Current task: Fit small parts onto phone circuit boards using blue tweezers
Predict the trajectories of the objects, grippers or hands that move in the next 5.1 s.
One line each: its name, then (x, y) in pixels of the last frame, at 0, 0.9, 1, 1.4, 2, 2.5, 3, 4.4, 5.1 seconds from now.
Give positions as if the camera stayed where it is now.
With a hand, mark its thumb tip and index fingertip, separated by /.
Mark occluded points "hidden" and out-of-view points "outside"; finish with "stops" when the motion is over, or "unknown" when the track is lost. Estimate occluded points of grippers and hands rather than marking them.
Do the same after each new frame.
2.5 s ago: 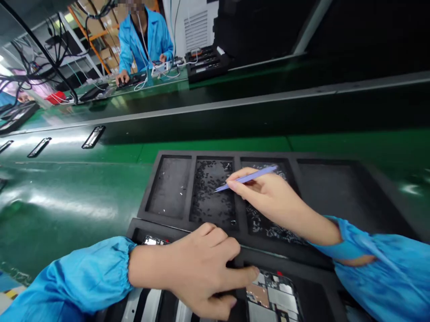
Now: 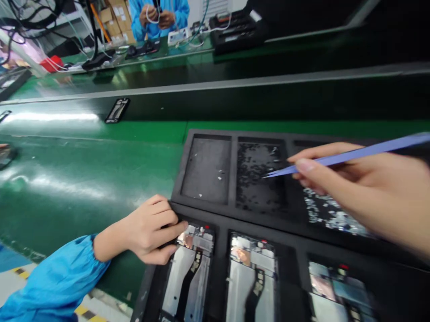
blue tweezers: hidden (306, 176) (316, 170) (303, 177) (310, 171) hidden outside hidden hidden
left hand: (175, 244)/(190, 229) (168, 210)/(168, 218) (169, 212)/(172, 212) (173, 211)/(189, 191) (173, 208)/(188, 192) (295, 290)/(338, 285) outside outside outside

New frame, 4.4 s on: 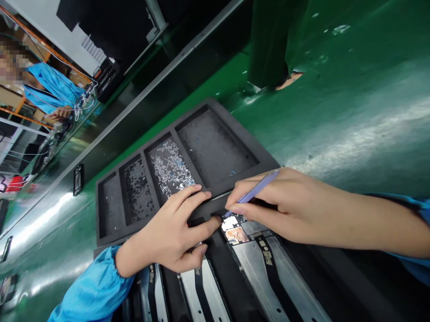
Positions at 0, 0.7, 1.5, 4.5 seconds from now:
blue tweezers: (251, 193) (257, 188) (262, 164) hidden
open phone with circuit board: (78, 180) (78, 180) (78, 180) (120, 171)
left hand: (200, 245)/(219, 223) (201, 243)/(221, 222) (201, 240)/(223, 219) (80, 182)/(68, 181)
right hand: (231, 204)/(241, 218) (232, 197)/(236, 211) (234, 176)/(236, 189) unknown

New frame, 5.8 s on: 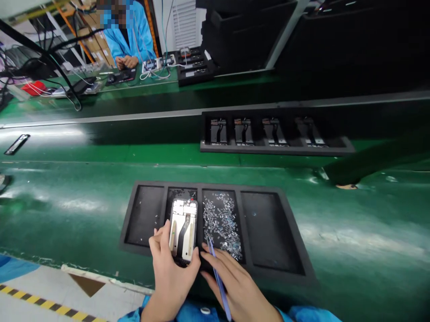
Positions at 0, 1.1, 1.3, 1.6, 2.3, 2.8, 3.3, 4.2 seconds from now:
blue tweezers: (219, 279) (234, 235) (233, 237) (233, 242) (213, 194) (216, 197) (214, 197) (212, 190)
open phone with circuit board: (183, 229) (205, 233) (207, 234) (206, 236) (204, 235) (205, 234) (204, 235) (206, 231)
left hand: (188, 246)/(167, 222) (203, 254)/(219, 244) (200, 255)/(217, 247) (199, 262)/(215, 250) (197, 263)/(213, 248) (196, 266)/(213, 248) (194, 268)/(212, 248) (195, 263)/(213, 246)
right hand: (213, 270)/(205, 253) (229, 227)/(221, 220) (227, 228)/(220, 222) (228, 230)/(219, 222) (205, 197)/(197, 198) (204, 203)/(197, 201) (201, 201)/(196, 201) (201, 193)/(199, 195)

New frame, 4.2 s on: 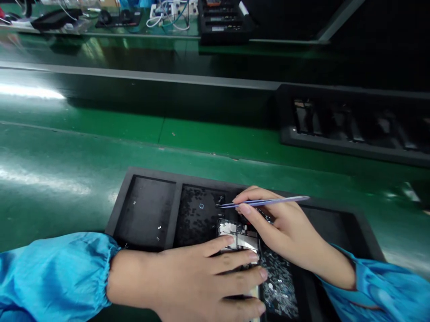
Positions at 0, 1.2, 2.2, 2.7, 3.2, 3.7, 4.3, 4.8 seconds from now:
blue tweezers: (264, 202) (238, 194) (292, 227) (313, 223) (304, 223) (308, 222) (312, 212) (313, 203)
open phone with circuit board: (241, 267) (239, 263) (247, 291) (247, 298) (251, 302) (250, 300) (246, 297) (243, 303)
left hand: outside/(259, 301) outside/(259, 303) (220, 224)/(224, 223) (225, 223)/(224, 221) (227, 225)/(226, 223) (229, 226)/(227, 222) (227, 224)/(224, 221) (255, 247)/(241, 226)
right hand: (241, 204)/(235, 205) (219, 194)/(213, 194) (261, 217)/(273, 229) (283, 216)/(295, 222) (279, 220)/(290, 225) (284, 221)/(294, 227) (286, 212)/(295, 214) (308, 204)/(298, 193)

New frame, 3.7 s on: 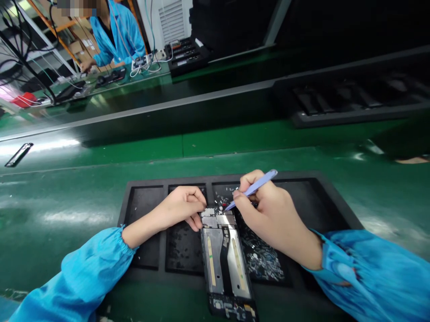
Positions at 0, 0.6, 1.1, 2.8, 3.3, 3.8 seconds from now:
blue tweezers: (251, 190) (255, 182) (252, 175) outside outside outside
open phone with circuit board: (225, 261) (228, 268) (238, 290) (221, 92) (247, 101) (247, 101)
black foam tray of small parts: (219, 229) (219, 229) (219, 229) (219, 229) (219, 229) (232, 196)
left hand: (207, 210)/(205, 207) (206, 209)/(204, 207) (225, 221)/(215, 207) (231, 99)/(207, 93) unknown
right hand: (237, 194)/(243, 196) (239, 187)/(245, 187) (245, 176)/(242, 171) outside outside outside

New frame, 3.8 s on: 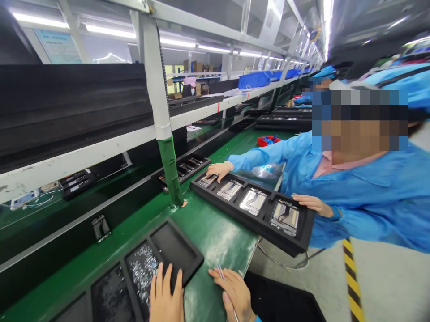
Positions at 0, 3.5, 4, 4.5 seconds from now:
blue tweezers: (227, 291) hidden hidden (172, 300)
black foam tray of four phones: (245, 199) outside outside outside
black foam tray of small parts: (128, 286) (115, 281) stops
left hand: (176, 287)/(180, 272) outside outside outside

